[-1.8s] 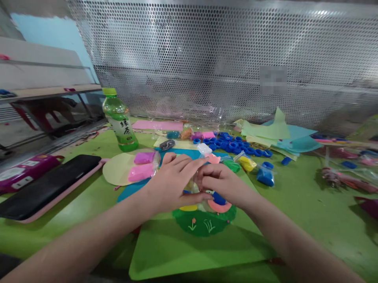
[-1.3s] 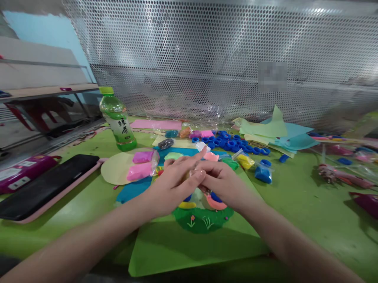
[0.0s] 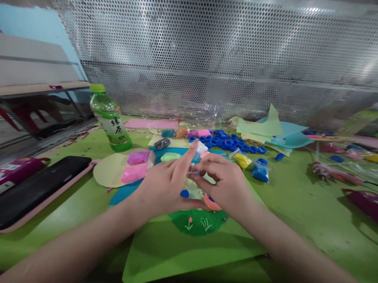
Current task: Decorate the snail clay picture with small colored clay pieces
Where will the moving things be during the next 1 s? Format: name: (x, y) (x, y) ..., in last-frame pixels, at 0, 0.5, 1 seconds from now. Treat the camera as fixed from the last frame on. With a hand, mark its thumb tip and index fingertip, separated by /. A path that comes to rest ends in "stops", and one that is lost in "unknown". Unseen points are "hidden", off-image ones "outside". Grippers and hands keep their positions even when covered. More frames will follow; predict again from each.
left hand: (212, 209)/(202, 143) (209, 201)/(197, 143) (195, 175)/(175, 129)
right hand: (191, 175)/(187, 173) (197, 174)/(190, 176) (202, 161)/(197, 163)

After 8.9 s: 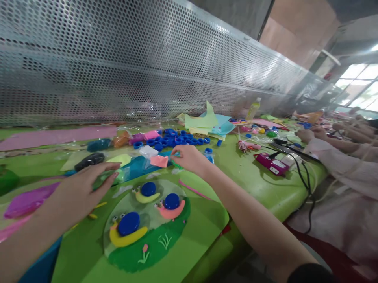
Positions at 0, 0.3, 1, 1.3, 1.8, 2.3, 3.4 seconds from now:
bag of blue clay: (210, 159) (210, 159) (210, 159) (210, 159) (210, 159) (210, 159) (150, 178)
bag of salmon pink clay: (159, 161) (159, 161) (158, 163) (157, 164) (151, 175) stops
right hand: (172, 158)/(171, 157) (176, 164)/(182, 157) (158, 172)/(164, 161) (160, 168)/(162, 160) (169, 152)/(175, 146) (203, 151)/(208, 149) (148, 191)/(163, 174)

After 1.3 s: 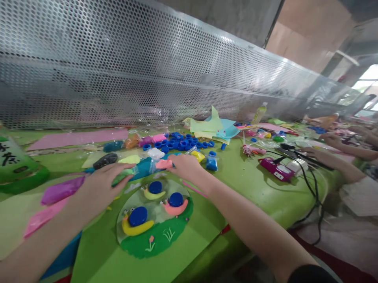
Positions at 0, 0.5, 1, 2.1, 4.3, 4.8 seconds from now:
bag of blue clay: (211, 164) (211, 164) (211, 164) (158, 175) (146, 172) (145, 180)
bag of salmon pink clay: (164, 164) (158, 174) stops
right hand: (167, 168)/(169, 161) (175, 153)/(181, 148) (207, 154)/(212, 152) (156, 187)/(169, 173) (146, 187)/(153, 199) (135, 218)/(152, 218)

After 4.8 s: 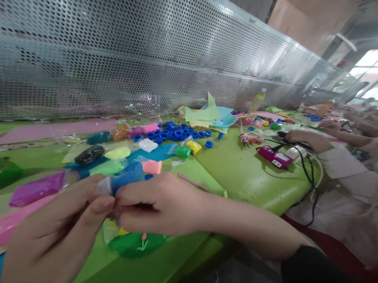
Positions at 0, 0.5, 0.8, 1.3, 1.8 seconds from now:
bag of blue clay: (127, 178) (117, 199) (129, 180) (139, 178) (117, 191)
right hand: (115, 225)/(137, 223) (139, 183)/(174, 196) (141, 192)/(162, 203) (137, 199)/(155, 213) (141, 193)/(160, 204)

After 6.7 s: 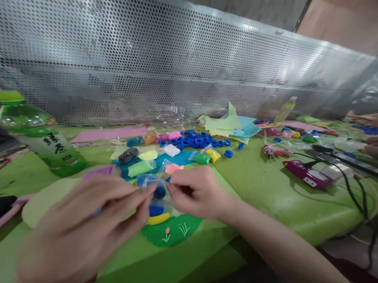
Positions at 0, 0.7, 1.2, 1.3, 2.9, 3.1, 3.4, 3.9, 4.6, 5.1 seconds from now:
bag of blue clay: (154, 187) (163, 183) (162, 184) (164, 179) (162, 201) (194, 164) (220, 156) (224, 161) stops
left hand: (138, 196)/(152, 192) (146, 185)/(154, 184) (143, 178)/(139, 174) (139, 171)/(140, 167) (148, 170)/(151, 171) (137, 163)/(136, 163) (144, 166)/(146, 164) (151, 170)/(148, 188) (163, 184)/(160, 184) (163, 185)/(159, 186)
right hand: (174, 190)/(188, 200) (174, 185)/(187, 193) (171, 184)/(184, 191) (171, 182)/(184, 189) (169, 180)/(190, 187) (198, 151)/(215, 159) (220, 143)/(233, 147) (225, 136)/(221, 138) (181, 172)/(173, 175) (177, 182)/(173, 178)

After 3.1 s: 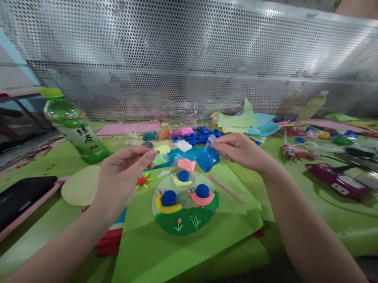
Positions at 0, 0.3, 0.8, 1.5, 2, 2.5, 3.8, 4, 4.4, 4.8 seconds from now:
bag of blue clay: (207, 158) (234, 152) (238, 158) stops
left hand: (154, 154)/(153, 154) (160, 157)/(162, 155) (166, 162)/(162, 178) (176, 176)/(174, 176) (176, 177)/(173, 177) (173, 176)/(174, 176) (150, 174)/(153, 172) (138, 210)/(137, 213) (130, 231)/(143, 218) (123, 243)/(130, 219)
right hand: (212, 145)/(229, 155) (235, 140)/(249, 144) (240, 133)/(235, 134) (194, 165)/(187, 168) (190, 175)/(186, 171) (187, 183)/(181, 174) (193, 170)/(190, 164) (192, 173)/(188, 168) (191, 176)/(187, 171) (191, 179)/(186, 174)

